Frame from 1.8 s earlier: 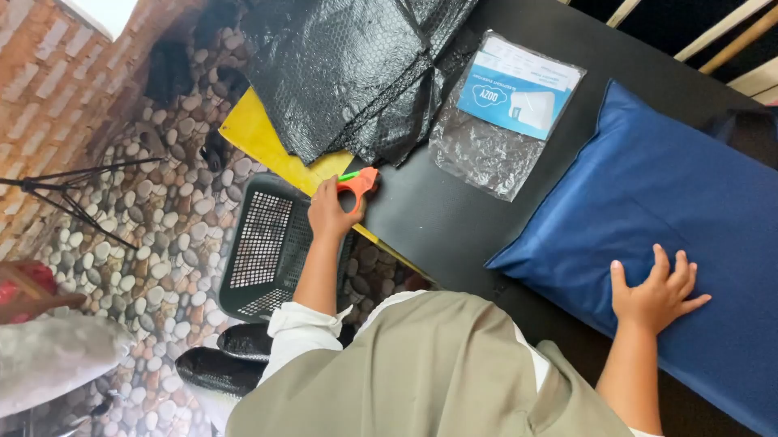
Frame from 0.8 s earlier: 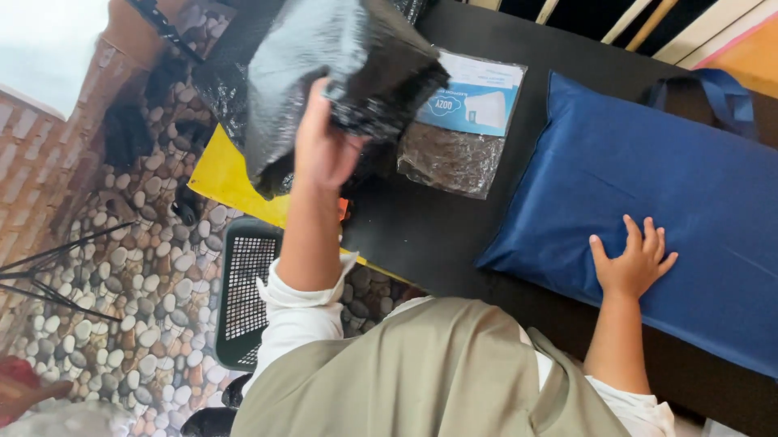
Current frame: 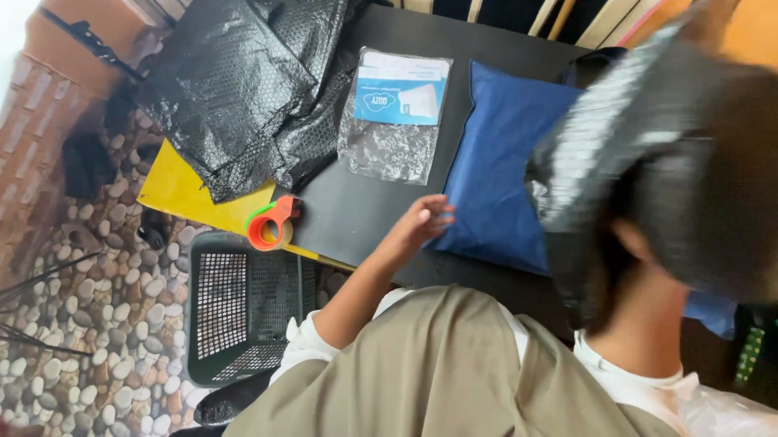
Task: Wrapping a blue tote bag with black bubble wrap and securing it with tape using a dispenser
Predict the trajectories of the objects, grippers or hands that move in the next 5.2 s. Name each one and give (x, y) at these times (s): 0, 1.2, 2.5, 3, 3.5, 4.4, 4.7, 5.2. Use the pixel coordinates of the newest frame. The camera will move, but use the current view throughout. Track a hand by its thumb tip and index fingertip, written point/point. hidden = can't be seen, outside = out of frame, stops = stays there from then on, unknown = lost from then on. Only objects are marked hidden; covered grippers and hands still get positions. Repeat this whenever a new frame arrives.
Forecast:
black bubble wrap sheet: (650, 158) (567, 190) (435, 156) (466, 156) (585, 211) (541, 193) (488, 165) (489, 160)
blue tote bag: (511, 170) (511, 170) (511, 170) outside outside (710, 364) stops
left hand: (425, 212)/(442, 196) (336, 157)/(341, 155) (480, 244)/(454, 194) (539, 251)/(506, 206) (620, 281)/(613, 239) (339, 127)/(325, 109) (252, 108)/(220, 113) (245, 145)/(217, 128)
right hand: (475, 227)/(470, 190) (660, 304)/(648, 289) (708, 313)/(695, 331) outside outside (645, 212)/(661, 201) (633, 182)/(662, 175) (634, 230)/(666, 222)

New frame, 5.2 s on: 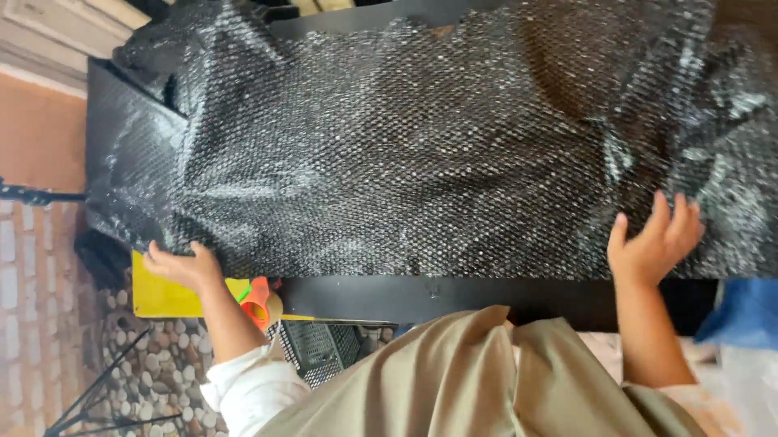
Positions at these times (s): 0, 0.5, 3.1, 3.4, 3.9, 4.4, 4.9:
black bubble wrap sheet: (450, 152) (497, 161) (238, 161) (238, 161) (238, 161) (242, 173) (241, 180)
blue tote bag: (744, 312) (744, 312) (766, 173) (504, 161) (458, 160) (467, 149) (485, 146)
left hand: (189, 244)/(151, 244) (476, 282)/(471, 236) (549, 246)/(530, 197) (330, 227)/(301, 189) (241, 209)/(216, 205) (204, 251)/(202, 251) (187, 246)/(182, 245)
right hand: (624, 214)/(660, 196) (692, 245)/(704, 260) unknown

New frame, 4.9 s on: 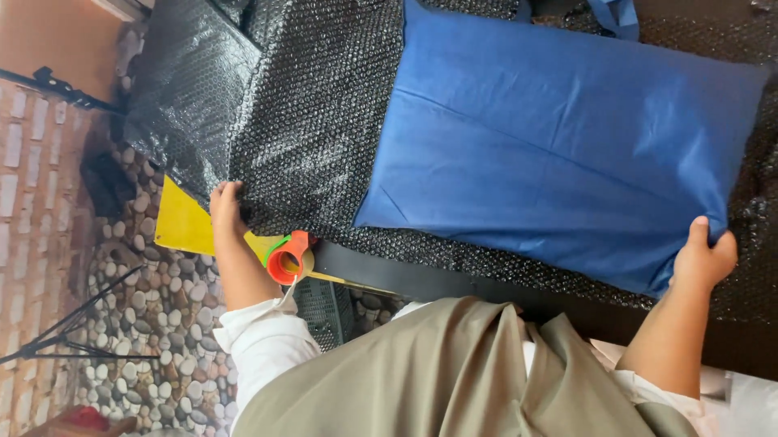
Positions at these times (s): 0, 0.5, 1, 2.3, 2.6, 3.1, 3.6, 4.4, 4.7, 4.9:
black bubble wrap sheet: (310, 127) (389, 94) (465, 146) (464, 154) (464, 154) (457, 144) (471, 146) outside outside outside
blue tote bag: (559, 148) (566, 151) (647, 176) (647, 176) (626, 174) (645, 166) (629, 141) stops
left hand: (239, 184)/(230, 183) (411, 193)/(420, 166) (492, 258)/(516, 243) (426, 237)/(396, 190) (425, 237)/(387, 187) (425, 235)/(383, 190) (526, 255)/(531, 203) (620, 261)/(664, 214) (630, 266)/(659, 217) (632, 268)/(657, 218)
right hand: (706, 219)/(705, 228) (701, 221)/(704, 226) (592, 175)/(625, 145) (689, 227)/(745, 217) (702, 240)/(694, 243) (759, 225)/(735, 233) (734, 246)/(775, 244) (740, 275)/(754, 273) outside outside

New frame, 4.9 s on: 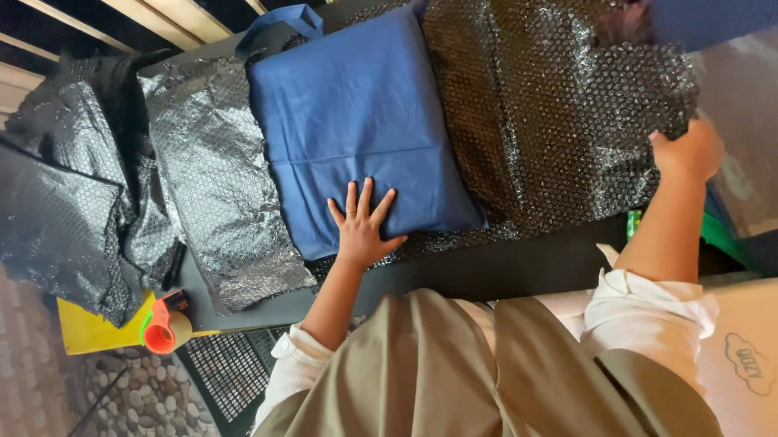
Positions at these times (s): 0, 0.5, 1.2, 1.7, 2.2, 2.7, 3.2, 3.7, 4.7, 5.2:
black bubble wrap sheet: (547, 121) (337, 162) (300, 170) (302, 193) (305, 200) (301, 164) (295, 167) (295, 162) (310, 166) (324, 161)
left hand: (405, 239)/(392, 192) (303, 184)/(328, 179) (277, 224)/(273, 203) (278, 215)/(270, 210) (272, 215)/(267, 212) (278, 218)/(264, 198) (263, 214)/(268, 200) (271, 222)/(276, 196) (277, 198)/(269, 173) (271, 196)/(262, 171)
right hand: (651, 131)/(674, 134) (305, 228)/(297, 215) (272, 266)/(277, 240) (271, 277)/(284, 235) (291, 133)/(295, 132) (271, 184)/(272, 176) (267, 181)/(265, 179) (252, 185)/(247, 183) (282, 129)/(277, 106) (362, 58)/(358, 72)

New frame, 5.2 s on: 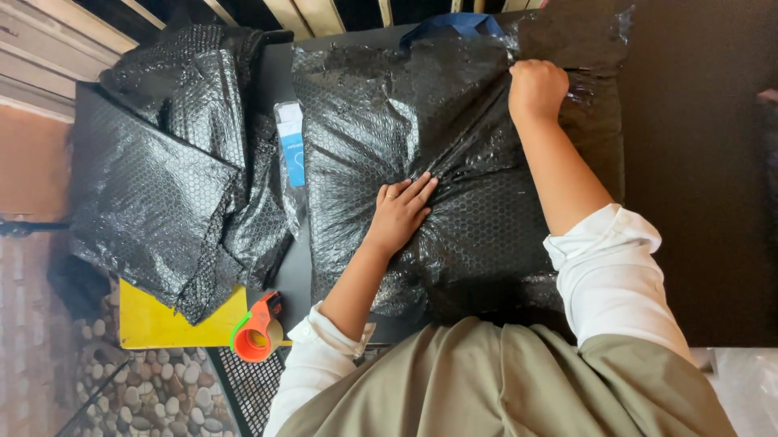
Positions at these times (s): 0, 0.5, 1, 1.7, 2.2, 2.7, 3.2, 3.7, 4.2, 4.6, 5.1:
orange tape dispenser: (255, 331) (255, 331) (255, 331) (255, 331) (255, 331) (255, 331) (255, 331) (255, 331) (255, 331) (254, 331) (254, 316)
black bubble wrap sheet: (462, 176) (459, 167) (444, 168) (464, 170) (461, 177) (461, 178) (465, 188) stops
left hand: (428, 208)/(434, 181) (426, 209)/(432, 182) (428, 207)/(432, 180) (414, 210)/(412, 180) (412, 216)/(427, 173) (420, 217)/(416, 160) (470, 302)/(476, 258) (471, 314)/(472, 277) (474, 324)/(474, 295) (312, 337)/(256, 317) (278, 335)/(228, 328)
right hand: (526, 76)/(527, 90) (634, 25)/(650, 34) (582, 19)/(593, 37) (454, 188)/(448, 156) (458, 173)/(451, 156) (429, 197)/(427, 163) (432, 199)/(428, 162) (433, 195)/(431, 154) (477, 203)/(476, 164) (466, 218)/(467, 183) (514, 282)/(509, 258)

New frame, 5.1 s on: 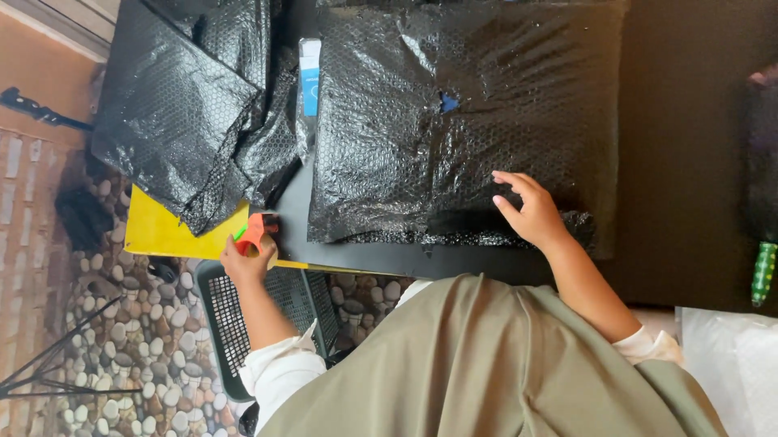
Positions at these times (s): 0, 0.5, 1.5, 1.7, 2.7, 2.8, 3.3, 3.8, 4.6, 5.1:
orange tape dispenser: (253, 235) (424, 236) (509, 260) (493, 248) (422, 258) (417, 260) (335, 258) (263, 229) stops
strip of clear tape: hidden hidden hidden hidden (466, 215) (460, 217) (414, 240) (458, 180) (473, 61) (485, 45)
left hand: (274, 247)/(229, 233) (431, 264)/(404, 224) (530, 292)/(513, 294) (503, 276)/(496, 286) (410, 296)/(398, 290) (403, 297)/(391, 291) (326, 305)/(317, 289) (283, 248)/(265, 252) (406, 144)/(409, 107) (418, 154)/(428, 117)
right hand: (496, 198)/(494, 174) (486, 229)/(488, 189) (544, 236)/(550, 237) (537, 247)/(544, 248) (475, 186)/(491, 188) (465, 187)/(478, 189) (424, 231)/(433, 234) (481, 191)/(479, 183) (454, 120)/(466, 63) (445, 101)/(483, 50)

